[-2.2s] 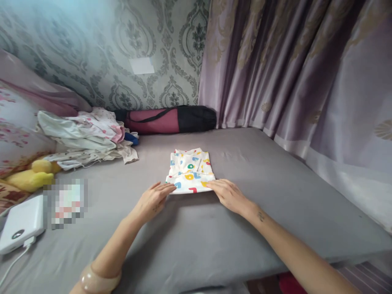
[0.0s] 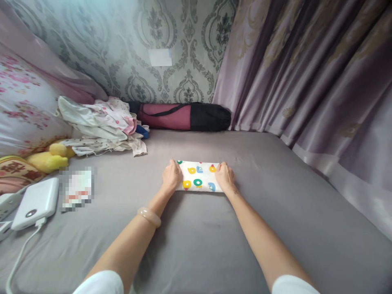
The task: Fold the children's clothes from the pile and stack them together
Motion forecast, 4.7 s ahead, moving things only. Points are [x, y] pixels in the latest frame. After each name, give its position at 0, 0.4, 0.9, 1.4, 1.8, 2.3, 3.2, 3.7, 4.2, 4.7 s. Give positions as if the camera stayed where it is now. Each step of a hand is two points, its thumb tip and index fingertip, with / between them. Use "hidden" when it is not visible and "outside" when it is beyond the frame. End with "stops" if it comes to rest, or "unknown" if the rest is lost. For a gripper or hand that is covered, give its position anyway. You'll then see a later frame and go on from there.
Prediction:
left hand: [178, 164]/[177, 165] [171, 166]/[173, 166] [163, 170]/[165, 166] [165, 171]/[167, 166] [171, 172]/[173, 166] [183, 176]/[186, 168] [187, 180]/[190, 172] [182, 175]/[184, 168] [173, 170]/[176, 164] [185, 167]/[186, 159]
right hand: [220, 166]/[220, 168] [223, 168]/[221, 170] [176, 170]/[180, 156] [180, 166]/[184, 156] [185, 175]/[188, 166] [198, 177]/[200, 167] [202, 171]/[204, 159] [188, 175]/[190, 164] [181, 182]/[181, 170] [195, 173]/[197, 161]

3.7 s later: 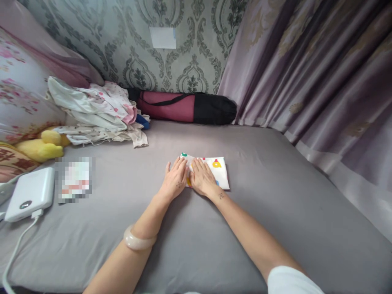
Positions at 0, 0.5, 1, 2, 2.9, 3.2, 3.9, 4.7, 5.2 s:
white garment with colourful letter print: [204, 172] [204, 172] [204, 172] [204, 172] [203, 174] [202, 173] [203, 173] [207, 173] [207, 165]
left hand: [186, 169]/[188, 162] [177, 164]/[179, 158] [190, 161]/[190, 153] [195, 170]/[189, 160] [186, 159]/[181, 154] [180, 164]/[176, 166] [189, 162]/[184, 168] [191, 167]/[188, 167] [191, 166]/[189, 163]
right hand: [192, 170]/[193, 159] [184, 176]/[184, 165] [200, 169]/[202, 156] [220, 173]/[223, 164] [222, 159]/[220, 156] [228, 166]/[226, 171] [219, 172]/[223, 175] [225, 166]/[228, 162] [226, 160]/[224, 155]

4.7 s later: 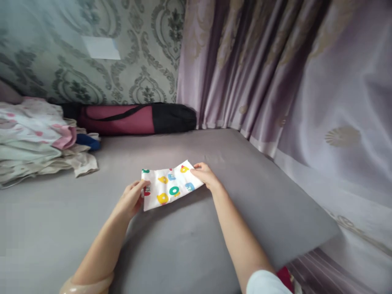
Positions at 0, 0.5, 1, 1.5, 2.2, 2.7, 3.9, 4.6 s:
white garment with colourful letter print: [170, 185] [168, 176] [186, 166] [229, 152] [239, 154] stops
left hand: [152, 182]/[149, 183] [152, 182]/[150, 178] [159, 181]/[155, 175] [160, 182]/[157, 177] [162, 183]/[157, 179] [162, 181]/[158, 179] [160, 185]/[166, 182] [79, 154]/[78, 151]
right hand: [191, 172]/[193, 167] [189, 167]/[188, 162] [203, 161]/[208, 152] [242, 149]/[244, 143] [226, 162]/[225, 154] [237, 157]/[236, 152] [198, 162]/[202, 159] [172, 177]/[176, 167]

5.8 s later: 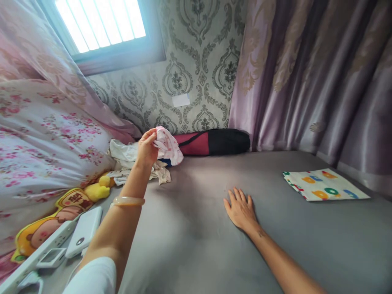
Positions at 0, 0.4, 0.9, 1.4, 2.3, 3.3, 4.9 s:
pink heart-print long-sleeved shirt: [167, 145] [199, 177] [210, 188] [212, 190] [235, 209] [239, 210] [215, 169]
left hand: [158, 133]/[155, 130] [193, 157]/[197, 146] [204, 169]/[216, 167] [206, 170]/[220, 174] [227, 196]/[219, 178] [207, 185]/[205, 186] unknown
right hand: [226, 200]/[229, 191] [228, 201]/[229, 193] [232, 188]/[232, 193] [230, 189]/[233, 189] [252, 188]/[252, 198] [266, 191]/[259, 186] [250, 141]/[250, 138]

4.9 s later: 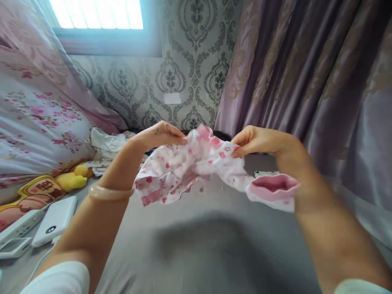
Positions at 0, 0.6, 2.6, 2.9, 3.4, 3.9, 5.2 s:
pink heart-print long-sleeved shirt: [199, 162] [203, 153] [198, 152] [204, 134] [205, 191] [217, 233] [199, 218]
right hand: [228, 138]/[229, 136] [230, 137]/[232, 135] [235, 121]/[235, 128] [240, 121]/[239, 122] [263, 142]/[253, 140] [357, 143]/[317, 132] [223, 171]/[223, 171]

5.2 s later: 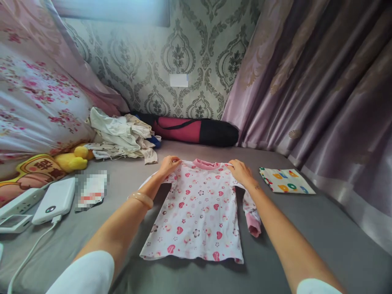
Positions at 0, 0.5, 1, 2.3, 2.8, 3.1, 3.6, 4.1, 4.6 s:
pink heart-print long-sleeved shirt: [200, 210] [201, 199] [200, 198] [197, 192] [198, 193] stops
left hand: [181, 161]/[181, 162] [181, 157]/[182, 157] [185, 158]/[183, 160] [237, 218]/[236, 221] [239, 217]/[242, 218] [240, 220]/[243, 220] [244, 219]/[246, 229] [249, 245]/[249, 229] [167, 197]/[165, 200]
right hand: [229, 166]/[228, 166] [225, 162]/[226, 162] [225, 165]/[226, 165] [254, 183]/[250, 180] [260, 181]/[257, 177] [234, 178]/[231, 181] [235, 179]/[231, 175] [227, 181]/[231, 174] [238, 205]/[245, 216]

